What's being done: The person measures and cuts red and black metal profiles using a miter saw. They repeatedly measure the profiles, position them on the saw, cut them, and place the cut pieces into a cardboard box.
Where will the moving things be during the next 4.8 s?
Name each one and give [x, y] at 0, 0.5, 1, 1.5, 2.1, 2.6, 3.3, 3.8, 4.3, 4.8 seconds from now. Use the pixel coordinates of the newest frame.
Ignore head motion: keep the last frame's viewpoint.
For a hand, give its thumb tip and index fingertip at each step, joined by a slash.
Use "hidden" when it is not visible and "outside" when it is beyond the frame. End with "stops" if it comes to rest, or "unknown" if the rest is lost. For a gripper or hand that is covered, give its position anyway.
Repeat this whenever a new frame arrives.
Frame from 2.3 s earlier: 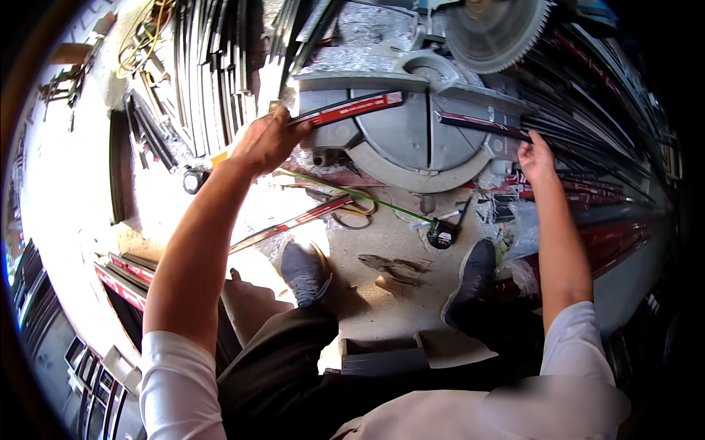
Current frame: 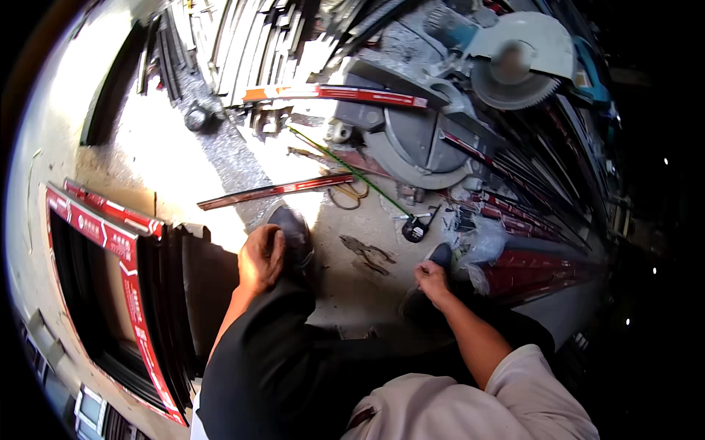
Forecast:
long black profile with narrow red film: [518, 183] [518, 183] [520, 187] [510, 189] [547, 239] [568, 285] [553, 296] [524, 245] [508, 243] [525, 272]
metal pliers: [366, 252] [366, 252] [366, 252] [366, 252] [366, 252] [366, 252] [366, 252] [366, 252] [372, 260] [378, 268]
left hand: [282, 225]/[280, 223] [295, 221]/[293, 219] [294, 225]/[292, 224] [300, 223]/[296, 221] [377, 214]/[364, 204] [511, 273]/[460, 275] [522, 286]/[489, 313] [493, 216]/[476, 245] [485, 230]/[464, 249] [504, 279]/[478, 281]
right hand: [415, 268]/[415, 268] [460, 207]/[463, 204] [458, 154]/[465, 146] [463, 161]/[462, 159] [505, 210]/[498, 218] [546, 283]/[532, 280] [527, 292]/[522, 285] [402, 255]/[406, 256] [358, 259]/[361, 245] [380, 284]/[393, 266]

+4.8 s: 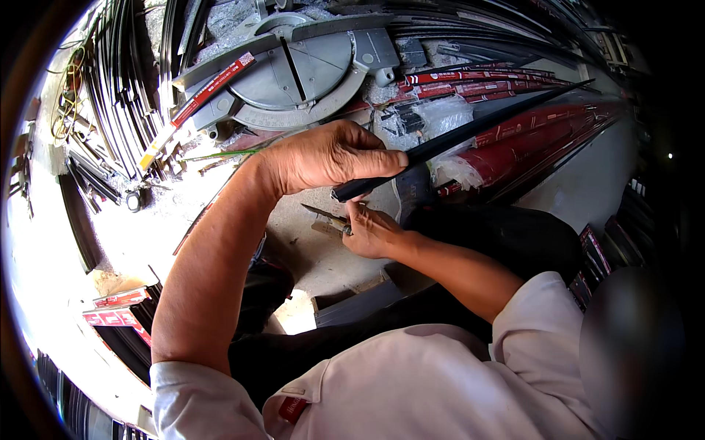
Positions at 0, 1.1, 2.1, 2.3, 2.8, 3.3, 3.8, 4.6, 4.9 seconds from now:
long black profile with narrow red film: [474, 129] [524, 166] [514, 167] [513, 167] [510, 162] stops
metal pliers: [334, 219] [405, 262] [408, 266] [405, 267] [407, 262] [418, 268] [405, 262] stops
left hand: [409, 163]/[383, 185] [465, 216]/[413, 201] [451, 200]/[415, 198] [453, 200]/[409, 203] [461, 192]/[417, 202] [470, 188]/[430, 205] [462, 193]/[420, 197] [455, 188]/[414, 189] [464, 185]/[419, 190]
right hand: [345, 232]/[350, 207] [397, 292]/[400, 290] [400, 286]/[406, 291] [398, 288]/[407, 292] [402, 289]/[399, 291] [412, 299]/[403, 302] [402, 295]/[395, 294] [400, 286]/[409, 294] [402, 285]/[412, 291]

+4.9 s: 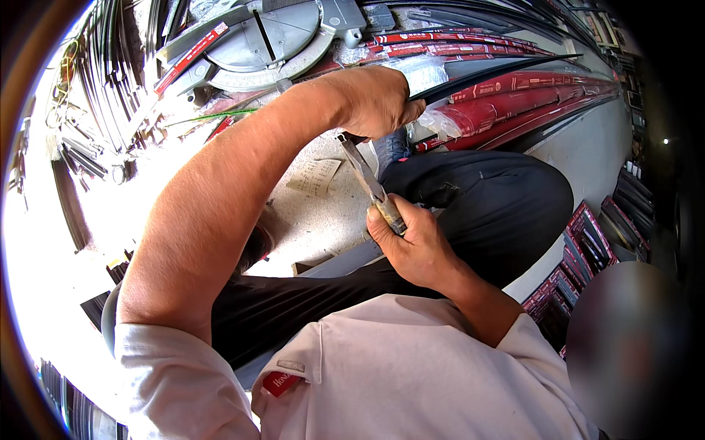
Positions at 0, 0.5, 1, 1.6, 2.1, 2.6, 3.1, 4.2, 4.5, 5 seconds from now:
long black profile with narrow red film: [468, 81] [454, 72] [459, 73] [456, 72] [454, 74] [463, 78] [470, 66] [477, 35] [452, 26] [483, 32]
metal pliers: [374, 189] [377, 194] [379, 192] [373, 197] [366, 197] [364, 191] [348, 196] [323, 215] stops
left hand: [426, 109]/[381, 120] [429, 86]/[393, 123] [427, 89]/[398, 126] [421, 80]/[410, 123] [414, 71]/[410, 126] [426, 91]/[410, 129] [359, 121]/[341, 113] [347, 62]/[337, 51] [334, 43]/[322, 36] [357, 47]/[346, 38]
right hand: [367, 214]/[382, 226] [374, 228]/[367, 228] [376, 227]/[367, 226] [371, 233]/[366, 235] [364, 226]/[369, 234] [360, 217]/[372, 230] [347, 216]/[363, 223] [326, 234]/[334, 231] [328, 235]/[336, 234] [328, 234]/[337, 228]

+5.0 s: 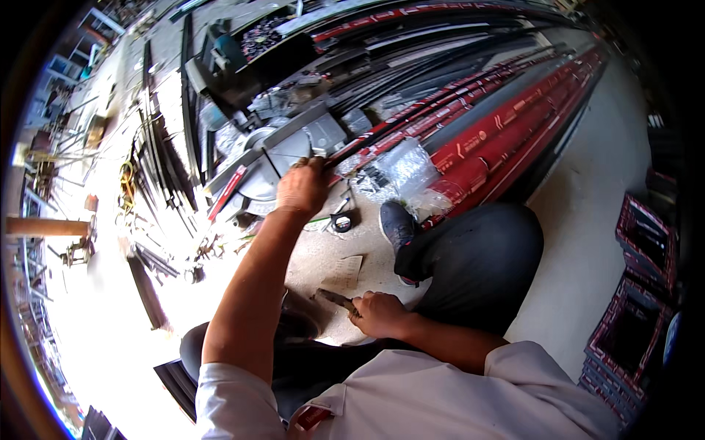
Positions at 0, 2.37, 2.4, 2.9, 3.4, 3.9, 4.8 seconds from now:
long black profile with narrow red film: [424, 104] [389, 105] [392, 104] [415, 107] [423, 108] [454, 103] [486, 123]
metal pliers: [344, 302] [353, 266] stops
long profile with wide red printed film: hidden [442, 103] [441, 101] [422, 105] [431, 111] [466, 107] [492, 138]
left hand: [333, 169]/[326, 162] [316, 149]/[328, 165] [318, 152]/[331, 167] [333, 163]/[355, 169] [334, 157]/[354, 180] [353, 168]/[363, 187] [407, 208]/[396, 195]
right hand: [349, 315]/[361, 310] [403, 153]/[387, 138] [403, 152]/[386, 136] [365, 168]/[344, 148] [364, 179]/[348, 162] [369, 192]/[360, 166] [478, 120]/[483, 126]

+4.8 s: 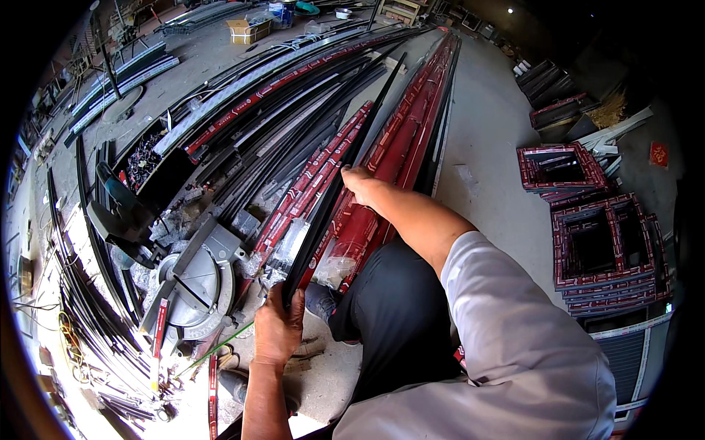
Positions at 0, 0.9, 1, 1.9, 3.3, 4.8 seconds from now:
long black profile with narrow red film: [340, 179] [326, 182] [326, 183] [330, 185] [325, 204] [326, 206]
long profile with wide red printed film: [351, 189] [336, 195] [336, 197] [338, 196] [333, 206] [318, 206]
left hand: [301, 292]/[289, 284] [291, 299]/[278, 288] [293, 298]/[279, 288] [299, 297]/[285, 286] [305, 294]/[297, 282] [258, 290]/[282, 272]
right hand: [336, 176]/[343, 178] [334, 162]/[338, 173] [334, 165]/[339, 174] [336, 167]/[342, 175] [332, 164]/[342, 164] [335, 147]/[334, 155]

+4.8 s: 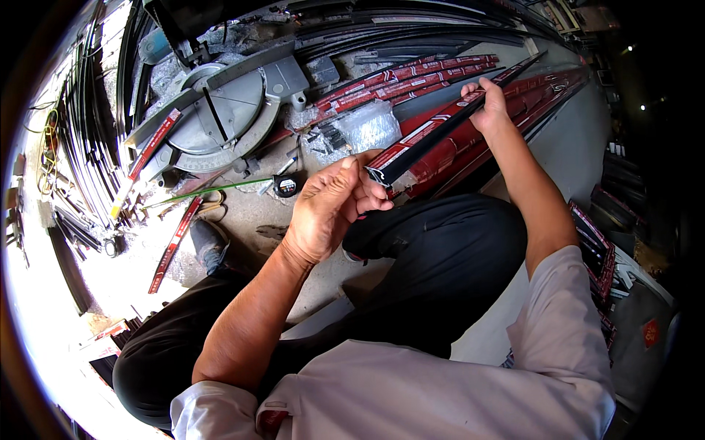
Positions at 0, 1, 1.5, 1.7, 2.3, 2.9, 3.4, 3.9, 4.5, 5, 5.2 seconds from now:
long black profile with narrow red film: [454, 121] [459, 118] [458, 119] [457, 118] [454, 115] [450, 116] [434, 106] [407, 68] [399, 59] [390, 61] [390, 61]
long profile with wide red printed film: [446, 114] [452, 110] [451, 111] [450, 110] [447, 106] [444, 106] [431, 101] [406, 64] [397, 56] [389, 58] [389, 58]
left hand: [343, 156]/[377, 152] [367, 157]/[384, 185] [371, 160]/[394, 185] [367, 155]/[382, 191] [346, 148]/[378, 183] [337, 138]/[383, 176] [351, 136]/[355, 169] [310, 110]/[312, 130] [312, 94]/[312, 107] [201, 155]/[200, 157] [153, 181]/[148, 173]
right hand: [481, 77]/[476, 82] [490, 72]/[476, 76] [481, 73]/[474, 76] [479, 71]/[473, 76] [474, 70]/[472, 75] [470, 71]/[468, 75] [442, 75]/[440, 80] [399, 94]/[401, 102] [389, 118]/[391, 123] [392, 118]/[392, 123] [389, 124]/[393, 127]

